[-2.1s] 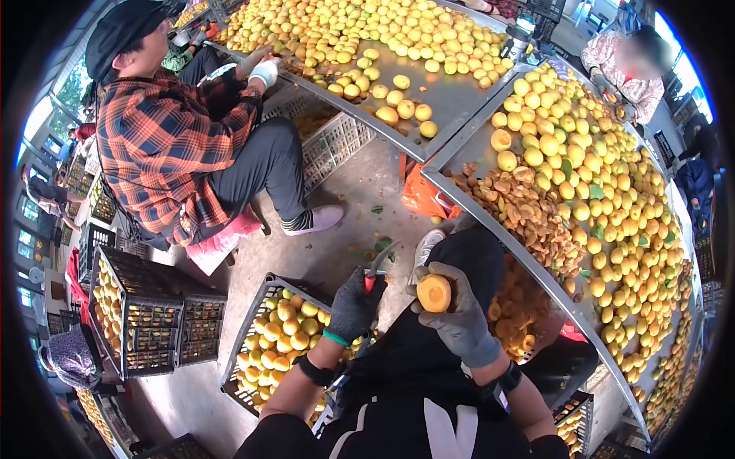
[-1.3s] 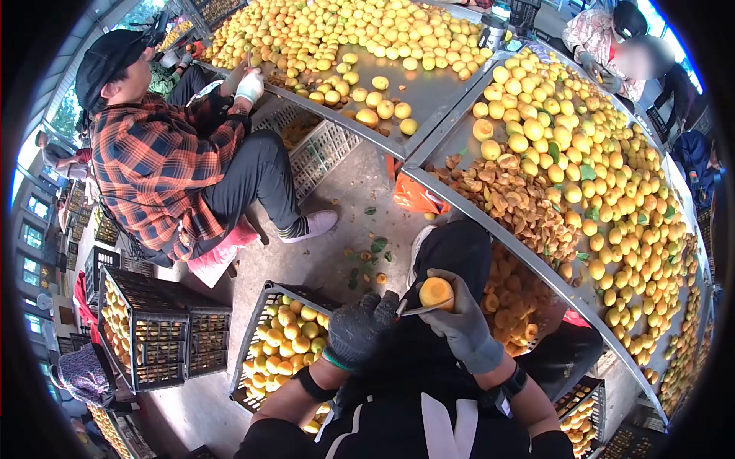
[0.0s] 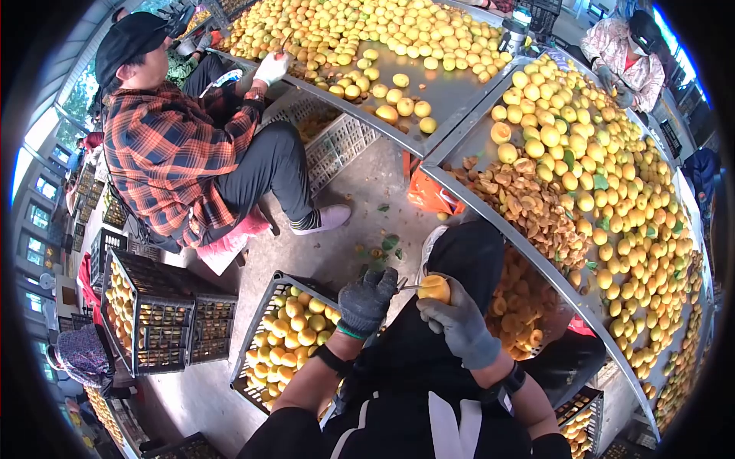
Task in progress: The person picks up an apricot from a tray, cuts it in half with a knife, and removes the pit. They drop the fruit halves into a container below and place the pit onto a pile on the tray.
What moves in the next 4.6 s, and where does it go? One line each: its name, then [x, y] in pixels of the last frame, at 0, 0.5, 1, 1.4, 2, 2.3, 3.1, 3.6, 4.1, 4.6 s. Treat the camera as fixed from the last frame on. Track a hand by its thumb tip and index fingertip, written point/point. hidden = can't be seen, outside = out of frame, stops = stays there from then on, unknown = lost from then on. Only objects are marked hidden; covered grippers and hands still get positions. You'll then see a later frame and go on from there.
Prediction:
curved knife with red handle: [404, 287] [377, 263] [485, 299] [527, 335] [549, 338] [543, 342] [530, 343] [536, 344] [535, 349] [537, 352]
orange apricot: [434, 289] [447, 297] [527, 308] [564, 339] [577, 349] [578, 349] [574, 354] [570, 348] [579, 353] [576, 349]
left hand: [390, 288]/[393, 272] [378, 283]/[376, 271] [484, 332]/[488, 300] [519, 353]/[526, 330] [539, 353]/[546, 328] [533, 353]/[539, 335] [515, 343]/[528, 332] [527, 356]/[533, 338] [523, 344]/[533, 334] [526, 366]/[537, 341]
right hand: [423, 302]/[428, 280] [435, 327]/[439, 274] [523, 328]/[525, 285] [559, 359]/[566, 318] [596, 353]/[575, 325] [575, 364]/[582, 330] [558, 370]/[575, 338] [556, 361]/[573, 331] [570, 366]/[579, 335] [572, 354]/[579, 337]

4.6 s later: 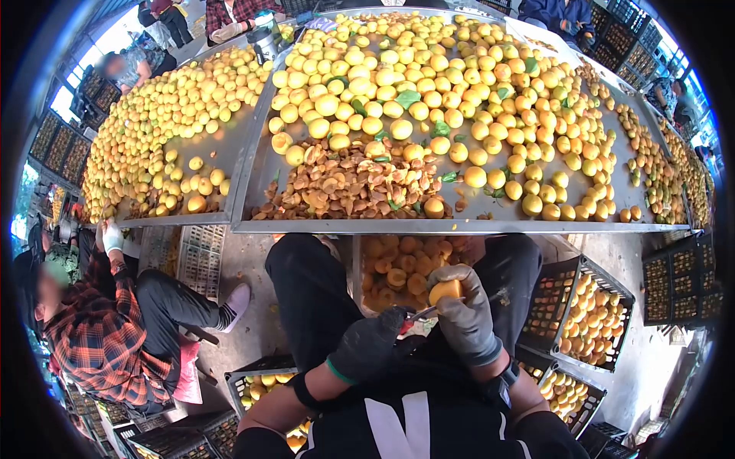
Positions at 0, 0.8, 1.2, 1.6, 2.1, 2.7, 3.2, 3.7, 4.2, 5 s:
curved knife with red handle: [416, 317] [393, 297] [412, 316] [414, 323] [408, 322] [399, 298] [413, 321] [410, 324] [410, 316] [399, 289]
orange apricot: [446, 294] [432, 292] [434, 309] [435, 312] [427, 311] [462, 275] [455, 300] [446, 307] [441, 302] [420, 271]
left hand: [413, 336]/[406, 308] [405, 318]/[395, 303] [413, 331]/[407, 307] [408, 333]/[408, 313] [405, 330]/[407, 310] [407, 322]/[399, 281] [412, 334]/[404, 313] [397, 330]/[404, 311] [401, 321]/[406, 300] [401, 301]/[390, 285]
right hand: [440, 303]/[442, 278] [424, 307]/[426, 273] [416, 338]/[423, 291] [412, 339]/[425, 297] [411, 337]/[414, 299] [478, 282]/[457, 249] [436, 335]/[455, 280] [427, 345]/[446, 290] [421, 336]/[437, 284] [418, 281]/[413, 250]

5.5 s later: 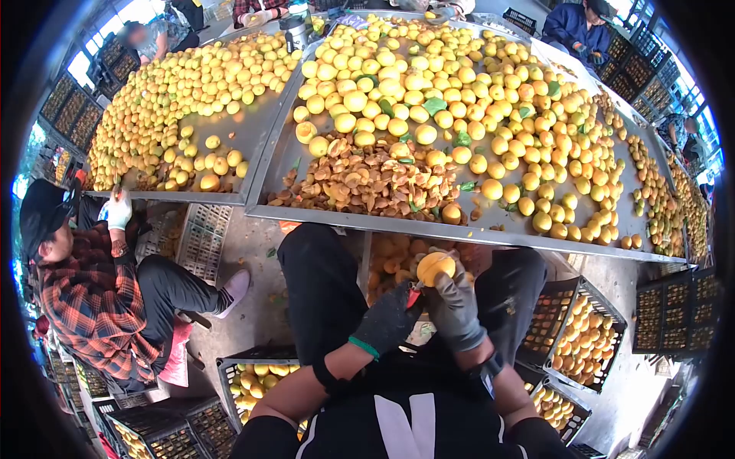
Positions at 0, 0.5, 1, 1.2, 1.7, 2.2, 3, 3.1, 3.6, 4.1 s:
curved knife with red handle: [415, 293] [413, 284] [380, 279] [401, 274] [430, 293] [418, 270] [431, 268] [428, 260] [411, 243] [405, 244]
orange apricot: [435, 270] [429, 269] [434, 275] [422, 291] [425, 298] [432, 279] [448, 272] [451, 269] [440, 264] [431, 270]
left hand: [419, 305]/[412, 284] [412, 295]/[406, 275] [395, 311]/[395, 295] [421, 304]/[405, 263] [434, 318]/[433, 275] [442, 293]/[436, 273] [461, 285]/[452, 262] [462, 280]/[452, 256] [447, 255]/[448, 246] [439, 266]/[438, 255]
right hand: [443, 276]/[435, 251] [430, 272]/[425, 258] [450, 270]/[428, 265] [446, 276]/[412, 285] [443, 297]/[411, 285] [453, 271]/[426, 258] [464, 268]/[444, 251] [469, 267]/[448, 249] [456, 255]/[447, 234] [450, 257]/[434, 242]

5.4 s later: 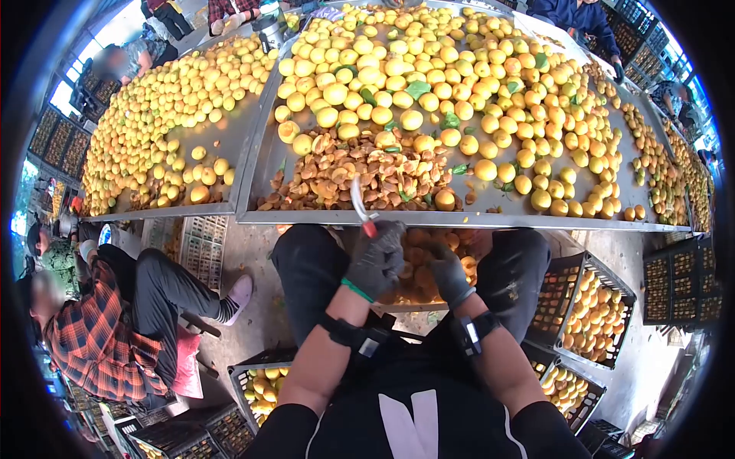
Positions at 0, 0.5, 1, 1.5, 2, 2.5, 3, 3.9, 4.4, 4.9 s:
curved knife with red handle: [364, 217] [285, 207] [302, 208] [371, 243] [369, 245] [389, 244] [359, 237] [331, 259] [341, 265] [360, 261]
orange apricot: hidden hidden [386, 265] [394, 338] [425, 323] [417, 336] [412, 314] [417, 313] [412, 317] [410, 321]
left hand: [396, 229]/[395, 237] [308, 212]/[310, 215] [331, 216]/[336, 217] [405, 264]/[410, 257] [401, 270]/[407, 254] [426, 270]/[424, 253] [390, 239]/[403, 237] [357, 253]/[371, 252] [373, 259]/[379, 259] [395, 264]/[403, 265]
right hand: [428, 260]/[424, 246] [377, 271]/[377, 266] [393, 260]/[385, 253] [392, 325]/[376, 321] [425, 323]/[416, 302] [414, 330]/[405, 320] [417, 311]/[402, 296] [405, 328]/[407, 296] stops

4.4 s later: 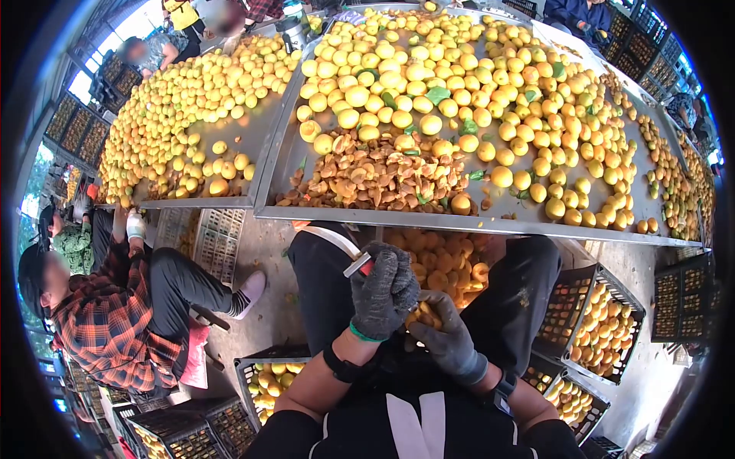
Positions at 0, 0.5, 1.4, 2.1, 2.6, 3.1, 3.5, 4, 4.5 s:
curved knife with red handle: [356, 259] [375, 256] [378, 254] [363, 262] [354, 270] [370, 288] [358, 275] [359, 241] [328, 239]
orange apricot: [423, 316] [421, 319] [424, 321] [430, 314] [432, 312] [437, 314] [436, 323] [432, 310] [425, 201]
left hand: [388, 255]/[394, 256] [409, 261]/[417, 263] [412, 256]/[417, 264] [402, 253]/[407, 256] [396, 260]/[397, 257] [414, 279]/[415, 271] [406, 271]/[405, 269] [391, 240]/[402, 250] [347, 233]/[357, 242]
right hand: [412, 328]/[415, 300] [413, 324]/[418, 298] [414, 322]/[424, 299] [423, 328]/[426, 292] [421, 326]/[425, 293] [418, 324]/[427, 295] [415, 327]/[425, 296] [417, 322]/[424, 304] [429, 196]/[422, 190]

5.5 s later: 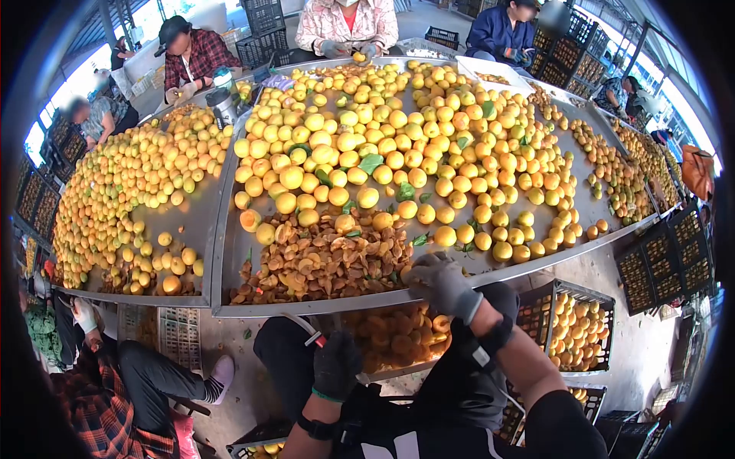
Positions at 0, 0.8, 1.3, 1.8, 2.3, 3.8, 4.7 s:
curved knife with red handle: [314, 335] [321, 332] [322, 332] [327, 331] [334, 329] [402, 367] [411, 424]
yellow-green apricot: hidden hidden hidden hidden hidden [434, 380] [397, 426]
left hand: [337, 330]/[345, 338] [343, 332]/[346, 339] [346, 332]/[350, 334] [353, 331]/[356, 337] [358, 330]/[359, 335] [410, 394]/[402, 377] [391, 437]/[395, 424]
right hand: [413, 285]/[409, 275] [405, 278]/[404, 259] [498, 233]/[503, 222] [483, 240]/[493, 218] [447, 225]/[439, 201] [434, 400]/[421, 371] [381, 434]/[378, 423]

